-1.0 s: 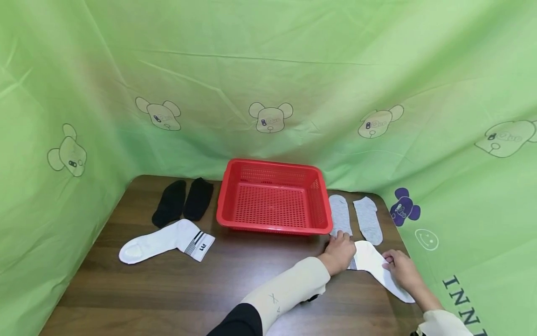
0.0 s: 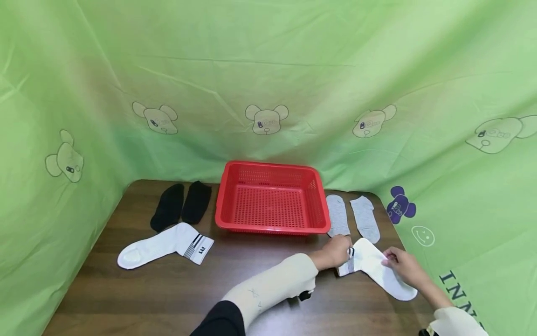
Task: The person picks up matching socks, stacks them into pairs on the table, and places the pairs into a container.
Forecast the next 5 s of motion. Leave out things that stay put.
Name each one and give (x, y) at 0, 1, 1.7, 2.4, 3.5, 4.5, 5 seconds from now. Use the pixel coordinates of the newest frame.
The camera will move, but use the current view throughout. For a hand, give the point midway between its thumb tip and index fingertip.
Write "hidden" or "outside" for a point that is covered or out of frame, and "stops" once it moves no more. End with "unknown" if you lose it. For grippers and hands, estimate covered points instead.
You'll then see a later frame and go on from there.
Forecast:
white crew sock with black stripes: (373, 261) (303, 263) (284, 261) (284, 258) (282, 252) (279, 256) (281, 257)
left hand: (353, 255) (275, 257) (254, 254) (252, 254) (256, 251) (255, 259) (247, 250)
right hand: (390, 262) (318, 260) (296, 255) (300, 261) (307, 254) (303, 264) (315, 245)

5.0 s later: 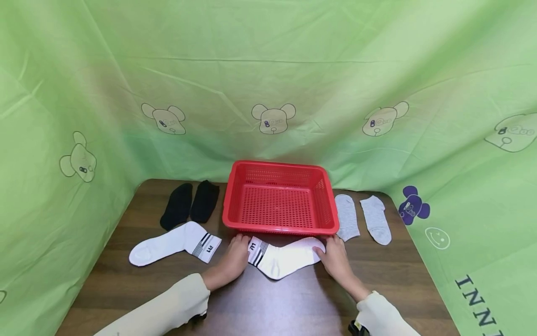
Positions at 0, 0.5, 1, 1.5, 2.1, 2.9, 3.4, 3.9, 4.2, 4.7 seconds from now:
white crew sock with black stripes: (285, 259) (282, 258) (281, 257) (283, 248) stops
white crew sock with black stripes: (175, 241) (175, 241) (175, 241) (175, 241) (175, 242) (178, 246) (224, 255) (267, 273) (274, 285) (276, 287)
left hand: (254, 249) (248, 247) (247, 245) (204, 236) (144, 253) (152, 259) (197, 260) (239, 277) (245, 289) (251, 291)
right hand: (323, 246) (319, 250) (320, 244) (298, 256) (219, 247) (219, 246) (266, 266) (315, 283) (321, 298) (320, 296)

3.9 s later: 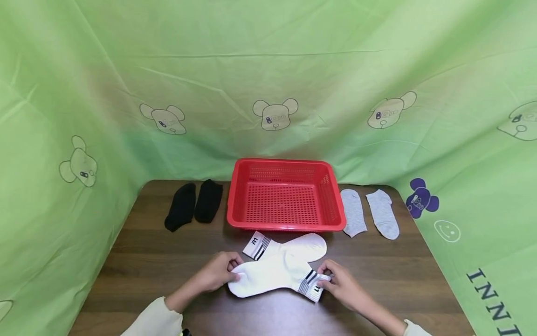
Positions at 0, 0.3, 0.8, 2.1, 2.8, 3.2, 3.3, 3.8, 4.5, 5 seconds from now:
white crew sock with black stripes: (274, 273) (281, 285) (283, 287) (286, 280) (290, 279) (287, 288) (286, 290) (285, 295) (288, 298) (289, 302)
left hand: (246, 277) (252, 289) (258, 291) (255, 299) (254, 263) (251, 272) (251, 273) (250, 279) (262, 267) (304, 276)
right hand: (322, 282) (329, 296) (327, 295) (334, 292) (339, 270) (331, 279) (330, 281) (329, 284) (328, 284) (314, 279)

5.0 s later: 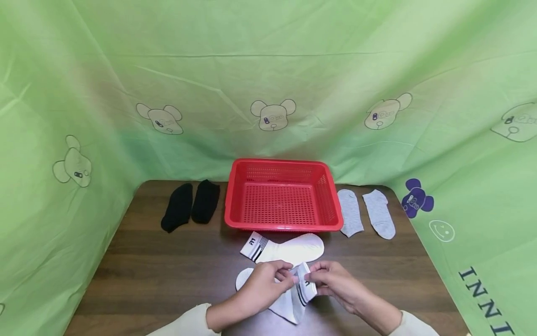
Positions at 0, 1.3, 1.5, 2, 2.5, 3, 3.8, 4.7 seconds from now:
white crew sock with black stripes: (287, 302) (257, 283) (261, 279) (266, 267) (277, 261) (280, 262) (283, 259) (284, 256)
left hand: (301, 277) (267, 254) (264, 246) (241, 230) (238, 241) (241, 251) (248, 249) (250, 246)
right hand: (312, 279) (278, 277) (279, 284) (309, 274) (332, 253) (331, 248) (329, 245) (326, 241)

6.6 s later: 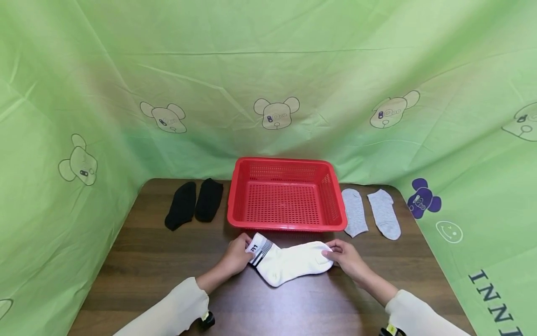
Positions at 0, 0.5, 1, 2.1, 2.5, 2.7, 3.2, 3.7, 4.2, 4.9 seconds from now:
white crew sock with black stripes: (288, 263) (290, 267) (293, 265) (291, 237) (289, 216) (287, 207) (285, 192) (281, 195) (282, 198) (284, 202)
left hand: (258, 252) (260, 253) (259, 250) (253, 219) (252, 199) (251, 188) (254, 177) (259, 181) (257, 185) (259, 193)
right hand: (329, 252) (332, 256) (337, 251) (343, 223) (339, 204) (338, 195) (329, 180) (313, 184) (312, 187) (317, 195)

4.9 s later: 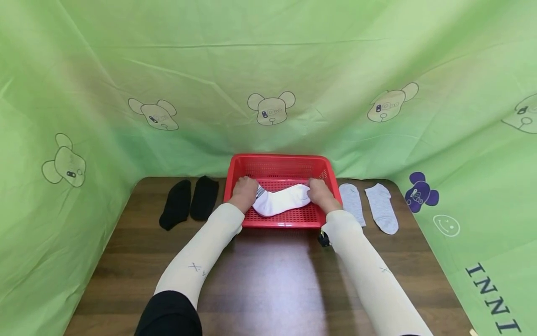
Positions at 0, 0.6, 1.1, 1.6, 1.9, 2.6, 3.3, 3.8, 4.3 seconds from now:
gray ankle sock: (352, 203) (352, 203) (352, 203) (352, 203) (352, 206) (351, 204) (351, 227) (341, 248) (330, 253)
left hand: (255, 190) (263, 189) (248, 217) (241, 226) (242, 225) (242, 225) (242, 225) (246, 224) (276, 256)
right hand: (314, 191) (315, 182) (354, 200) (358, 232) (358, 231) (356, 229) (346, 247) (322, 261) (320, 260)

